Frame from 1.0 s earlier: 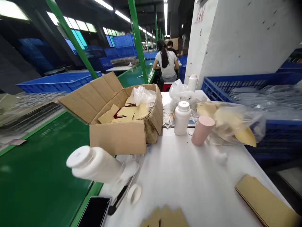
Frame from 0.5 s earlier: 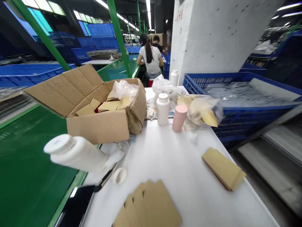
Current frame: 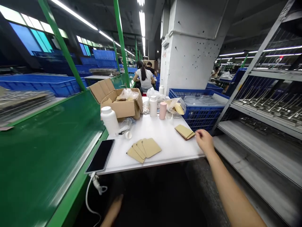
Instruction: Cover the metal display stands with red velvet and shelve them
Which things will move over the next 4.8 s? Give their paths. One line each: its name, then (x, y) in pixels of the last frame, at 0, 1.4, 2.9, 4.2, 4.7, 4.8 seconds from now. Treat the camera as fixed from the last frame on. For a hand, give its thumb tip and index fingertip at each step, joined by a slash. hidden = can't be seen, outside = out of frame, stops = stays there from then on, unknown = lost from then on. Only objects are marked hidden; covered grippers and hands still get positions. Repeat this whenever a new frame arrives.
red velvet piece with tan backing: (184, 131) hidden (149, 155) (159, 144) (156, 148) (157, 149)
left hand: (127, 189)/(127, 189) (135, 208)/(138, 194) (160, 157)/(159, 157) (162, 151)/(163, 148) (159, 151)/(161, 151) (161, 152)/(162, 152)

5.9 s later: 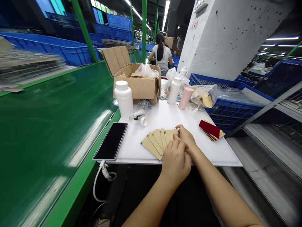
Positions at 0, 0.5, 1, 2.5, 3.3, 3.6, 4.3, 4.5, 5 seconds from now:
red velvet piece with tan backing: (171, 136) (180, 140) stops
red velvet piece with tan backing: (209, 129) (203, 124) (204, 171) (196, 189) (195, 189) (194, 188) (209, 173) (209, 162) (207, 162)
left hand: (184, 155)/(189, 152) (188, 155)/(193, 148) (196, 157)/(198, 144) (206, 170)/(206, 172) (204, 171)/(204, 174) (204, 171)/(203, 173) (204, 164)/(199, 154) (209, 166)/(209, 158) (202, 158)/(203, 155)
right hand: (176, 134)/(175, 128) (202, 125)/(202, 125) (200, 148)/(198, 149) (212, 171)/(215, 177) (212, 172)/(213, 177) (211, 172)/(213, 177) (207, 161)/(208, 166) (208, 156)/(208, 159) (203, 155)/(205, 158)

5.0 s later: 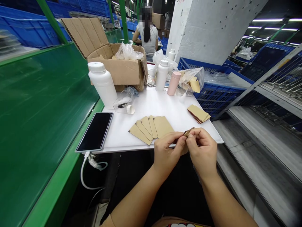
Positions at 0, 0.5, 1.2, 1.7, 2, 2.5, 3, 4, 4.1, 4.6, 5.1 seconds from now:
red velvet piece with tan backing: (186, 139) (186, 137) (187, 136) (186, 138) (182, 145) (168, 125) stops
red velvet piece with tan backing: (199, 113) (199, 113) (199, 113) (199, 113) (199, 113) (199, 113) (190, 113) (192, 112) (192, 112) (194, 107) (200, 105)
left hand: (185, 138)/(187, 136) (184, 140)/(189, 134) (186, 140)/(189, 136) (180, 138)/(183, 138) (176, 135)/(177, 137) (140, 126)/(137, 118) (155, 127)/(156, 121) (179, 143)/(176, 131) stops
right hand: (187, 136)/(188, 138) (187, 135)/(187, 137) (186, 135)/(190, 140) (186, 136)/(186, 137) (187, 134)/(186, 131) (168, 118)/(170, 112) (189, 109)/(191, 110) (190, 110)/(189, 111) (190, 110)/(189, 111) (194, 107)/(194, 108) (195, 110)/(199, 105)

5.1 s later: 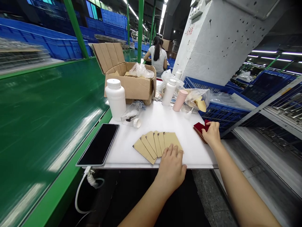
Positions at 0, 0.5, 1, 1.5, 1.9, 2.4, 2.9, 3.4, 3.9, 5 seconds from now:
red velvet piece with tan backing: (208, 125) (220, 124) (227, 132) (249, 173) (238, 194) (227, 209) (220, 207) (217, 206) (218, 203) (235, 188)
red velvet piece with tan backing: (199, 130) (199, 130) (204, 131) (205, 134) stops
left hand: (185, 164)/(183, 152) (185, 163)/(182, 151) (216, 152)/(211, 138) (232, 170)/(219, 152) (212, 177)/(210, 172) (220, 194)/(210, 189) (215, 192)/(207, 189) (214, 192)/(206, 188) (213, 190)/(207, 173) (211, 171)/(215, 172)
right hand: (202, 129)/(206, 124) (220, 128)/(222, 123) (224, 136)/(226, 130) (233, 171)/(234, 170) (226, 192)/(223, 192) (222, 195)/(220, 195) (221, 195)/(217, 196) (218, 194)/(218, 198) (217, 193)/(219, 199) (222, 174)/(223, 171)

